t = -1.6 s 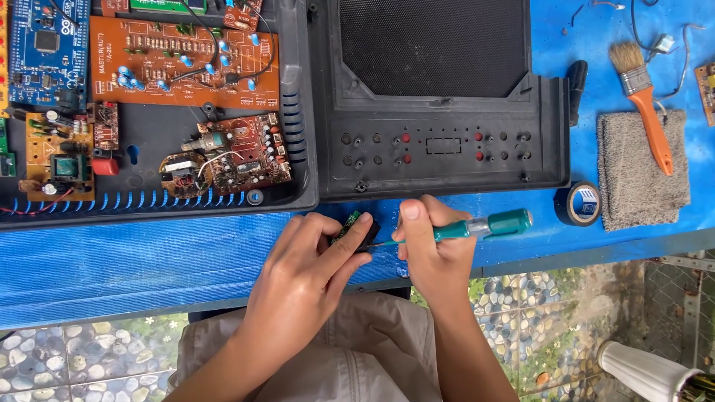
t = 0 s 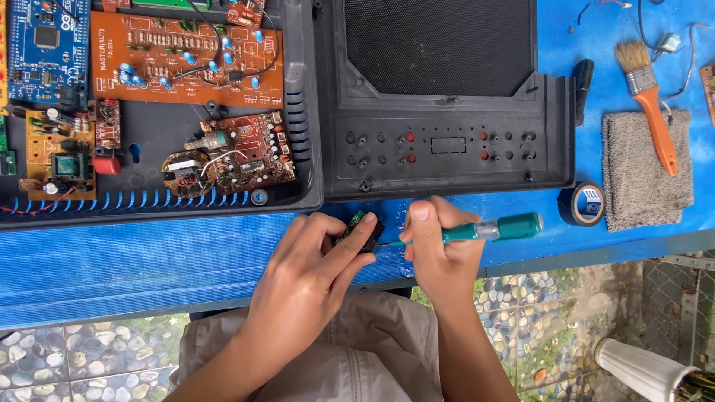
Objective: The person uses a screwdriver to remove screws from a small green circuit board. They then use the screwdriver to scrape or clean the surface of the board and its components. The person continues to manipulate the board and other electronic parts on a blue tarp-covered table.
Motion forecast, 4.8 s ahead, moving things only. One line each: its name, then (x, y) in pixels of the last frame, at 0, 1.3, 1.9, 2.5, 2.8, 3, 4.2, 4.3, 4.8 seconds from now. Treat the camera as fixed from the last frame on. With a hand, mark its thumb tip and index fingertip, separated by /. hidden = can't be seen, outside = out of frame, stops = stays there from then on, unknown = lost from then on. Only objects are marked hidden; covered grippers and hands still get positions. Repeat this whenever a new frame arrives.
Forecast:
teal-handled screwdriver: (470, 231) (485, 230) (482, 231) (485, 230) (487, 234) (492, 237) (483, 231) (483, 229) (486, 237)
right hand: (421, 207)/(406, 241) (440, 202)/(415, 234) (438, 204)/(412, 235) (442, 202)/(414, 233) (443, 204)/(417, 231) (442, 205)/(417, 233) (433, 203)/(412, 237) (439, 196)/(417, 235) (443, 201)/(416, 237)

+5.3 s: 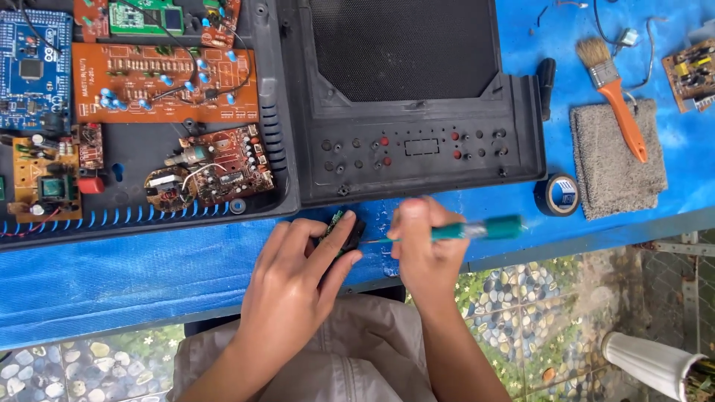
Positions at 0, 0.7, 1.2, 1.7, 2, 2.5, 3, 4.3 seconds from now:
teal-handled screwdriver: (456, 231) (498, 239) (475, 331) (459, 342) (467, 352) (496, 342) (475, 374) (524, 329)
small green circuit board with black connector: (343, 230) (340, 236) (345, 238) (350, 238) (357, 253) (348, 246) stops
left hand: (357, 257)/(352, 215) (353, 266)/(338, 210) (338, 264)/(342, 247) (336, 260)/(349, 259) (349, 269)/(346, 260) (335, 325)/(376, 294) (399, 347)/(400, 367) (240, 344)/(275, 354)
right hand: (412, 203)/(390, 238) (481, 213)/(434, 239) (426, 292)/(427, 283) (428, 296)/(430, 290) (439, 312)/(446, 306) (532, 330)/(469, 307) (499, 375)/(438, 346) (586, 360)/(514, 328)

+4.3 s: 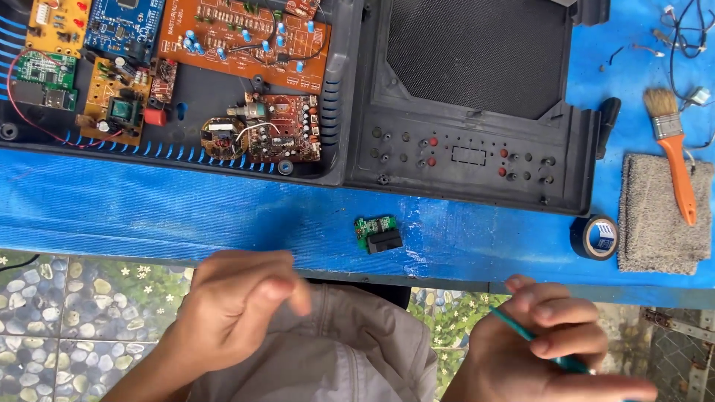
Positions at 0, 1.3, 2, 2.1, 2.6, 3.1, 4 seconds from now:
teal-handled screwdriver: (550, 351) (385, 365) (533, 334) (556, 340) (602, 360) (503, 313) (662, 88)
small green circuit board with black connector: (379, 233) (379, 233) (379, 233) (379, 233) (379, 233) (392, 265) outside
left hand: (279, 284)/(299, 309) (198, 341)/(375, 260) (172, 288)/(390, 271) (193, 328)/outside (386, 261)/(380, 197) (386, 276)/(385, 230) unknown
right hand: (615, 394)/(536, 348) (340, 342)/(376, 249) (496, 291)/(511, 229) (531, 304)/(520, 255) (628, 339)/(574, 329) (453, 282)/(454, 267) (531, 47)/outside

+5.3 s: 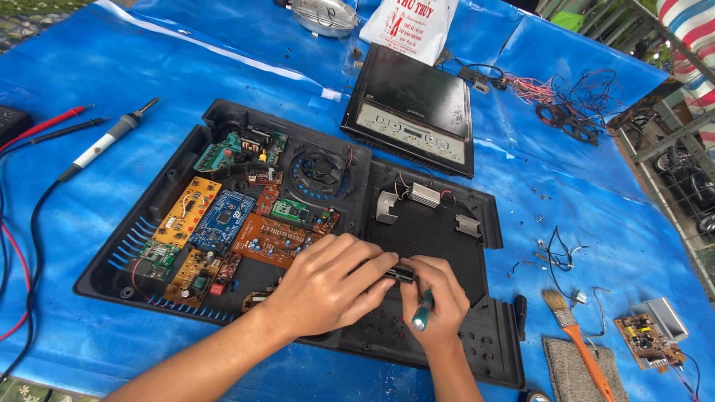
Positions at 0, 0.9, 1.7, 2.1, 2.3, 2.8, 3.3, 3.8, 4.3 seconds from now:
teal-handled screwdriver: (425, 308) outside outside outside outside outside (473, 393) (432, 309) (424, 309)
small green circuit board with black connector: (401, 271) (425, 378) (430, 380) (429, 381) (423, 381) (423, 384) (432, 324) (408, 258) (398, 258)
left hand: (392, 280)/(393, 258) outside outside outside outside outside outside (417, 287)/(405, 219) (390, 272)/(389, 241)
right hand: (407, 279)/(405, 264) (437, 401)/(438, 396) outside outside outside outside (454, 341)/(453, 339) (419, 273)/(421, 265) (407, 280)/(413, 263)

